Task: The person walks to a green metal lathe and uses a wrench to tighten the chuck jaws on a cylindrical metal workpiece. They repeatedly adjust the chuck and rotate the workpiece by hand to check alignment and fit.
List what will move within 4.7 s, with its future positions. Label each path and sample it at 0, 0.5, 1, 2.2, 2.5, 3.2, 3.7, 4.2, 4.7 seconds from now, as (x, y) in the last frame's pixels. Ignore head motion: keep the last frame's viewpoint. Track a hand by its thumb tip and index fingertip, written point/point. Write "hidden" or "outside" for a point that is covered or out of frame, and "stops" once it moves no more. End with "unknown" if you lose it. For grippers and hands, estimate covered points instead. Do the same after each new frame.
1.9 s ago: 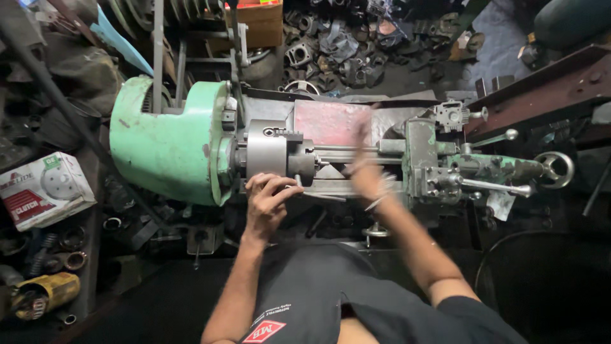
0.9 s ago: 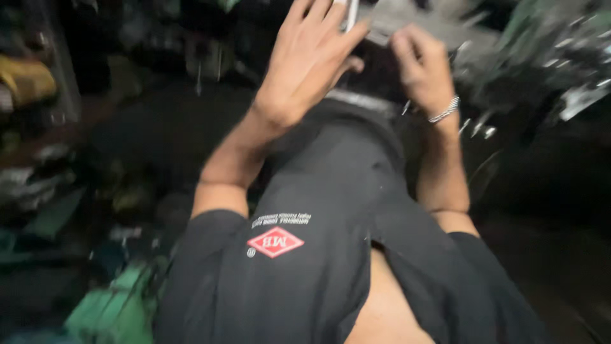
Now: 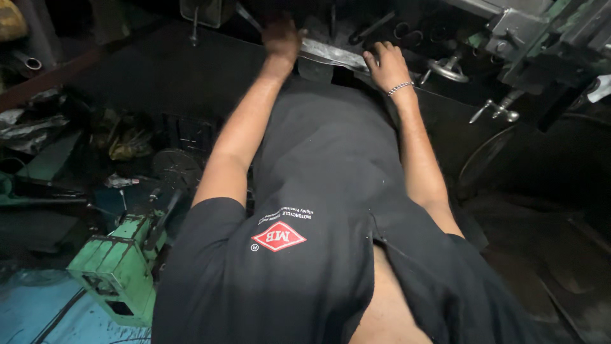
small piece of sandpaper: hidden hidden hidden hidden hidden (407, 8) outside outside outside
left hand: (314, 23)/outside (301, 13)/outside (300, 7)/outside (313, 10)/(308, 3) (325, 31)/(329, 17) (240, 14)/outside outside outside outside
right hand: (364, 53)/(373, 44) (355, 56)/(361, 50) (350, 51)/(357, 43) (355, 51)/(363, 40) (364, 42)/(365, 26) (419, 10)/outside outside outside outside

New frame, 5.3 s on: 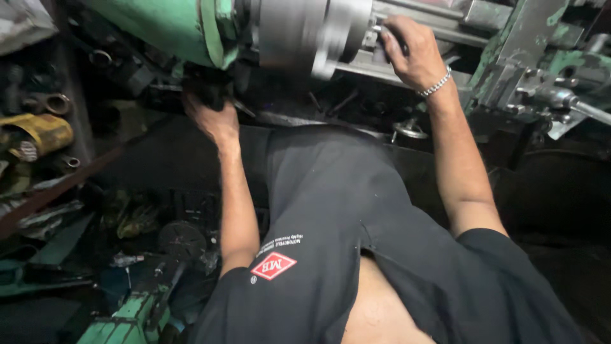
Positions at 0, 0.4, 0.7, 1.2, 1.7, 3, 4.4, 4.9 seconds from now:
right hand: (383, 35)/(385, 20) (384, 35)/(386, 24) (378, 35)/(380, 25) (383, 34)/(386, 27) (382, 38)/(382, 28) (381, 34)/(383, 28) (393, 38)/(393, 35) (380, 37)/(381, 22)

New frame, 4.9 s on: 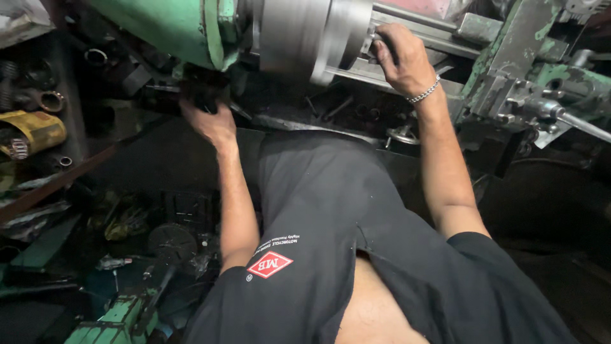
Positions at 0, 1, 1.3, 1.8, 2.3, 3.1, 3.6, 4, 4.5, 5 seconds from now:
small piece of sandpaper: (380, 48) (391, 46) (379, 47) (385, 50) (384, 53) (391, 49) (380, 48) (377, 47) (387, 61) (378, 44)
right hand: (377, 45)/(378, 30) (394, 41)/(393, 31) (376, 42)/(378, 30) (384, 44)/(385, 35) (382, 45)/(386, 37) (388, 42)/(389, 40) (377, 42)/(379, 33) (374, 40)/(376, 31) (387, 53)/(388, 48) (375, 35)/(377, 28)

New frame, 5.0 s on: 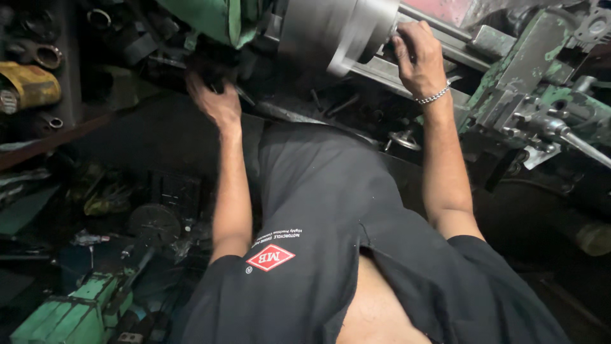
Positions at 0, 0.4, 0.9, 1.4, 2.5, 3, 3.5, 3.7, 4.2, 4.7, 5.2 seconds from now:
small piece of sandpaper: (396, 46) (398, 49) (361, 105) hidden (399, 50) (400, 47) (401, 50) (399, 50) (398, 48) (400, 46) (389, 102)
left hand: (224, 67)/(187, 54) (221, 70)/(191, 58) (242, 68)/(206, 61) (234, 83)/(197, 63) (225, 75)/(192, 60) (223, 74)/(195, 64) (224, 74)/(202, 62) (225, 76)/(193, 66) (224, 78)/(198, 66) (227, 75)/(197, 62) (239, 78)/(194, 67)
right hand: (395, 36)/(398, 29) (397, 39)/(401, 31) (363, 100)/(364, 98) (308, 113)/(315, 105) (397, 42)/(402, 35) (400, 40)/(406, 30) (401, 40)/(404, 33) (400, 41)/(404, 33) (402, 40)/(406, 31) (405, 38)/(408, 30) (385, 97)/(388, 90)

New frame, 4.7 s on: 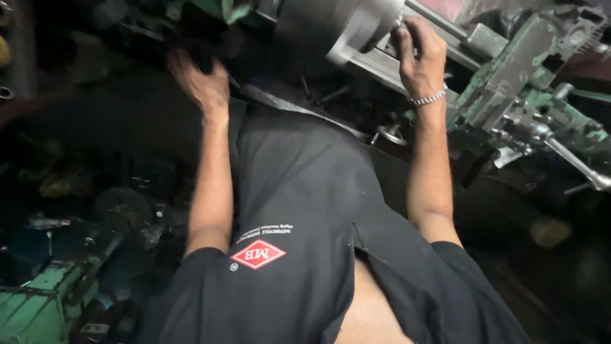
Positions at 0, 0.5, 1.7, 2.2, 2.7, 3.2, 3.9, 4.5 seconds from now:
small piece of sandpaper: (400, 37) (382, 95) (305, 86) (389, 91) (405, 45) (416, 37) (394, 41) (397, 42)
left hand: (211, 52)/(178, 35) (225, 57)/(174, 41) (224, 67)/(190, 36) (219, 56)/(178, 32) (220, 46)/(173, 29) (217, 49)/(176, 31) stops
right hand: (406, 29)/(409, 21) (379, 89)/(381, 83) (304, 92)/(313, 72) (401, 92)/(398, 91) (407, 31)/(410, 18) (417, 30)/(419, 18) (393, 37)/(398, 24) (397, 38)/(402, 28)

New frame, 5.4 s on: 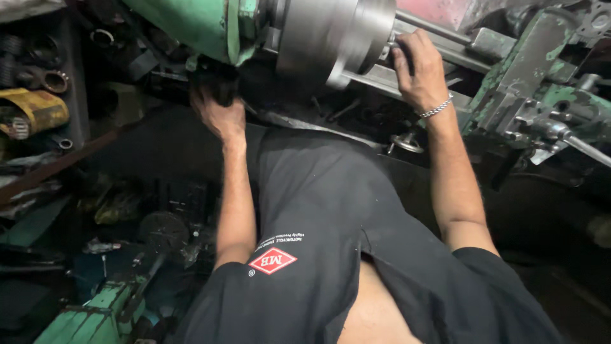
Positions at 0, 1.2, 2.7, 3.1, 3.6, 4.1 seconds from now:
small piece of sandpaper: (399, 54) (400, 52) (400, 55) (393, 51) (393, 51) (412, 61)
right hand: (396, 51)/(399, 40) (399, 48)/(399, 38) (404, 53)/(407, 45) (390, 46)/(394, 39) (398, 48)/(399, 42) (412, 58)/(414, 48)

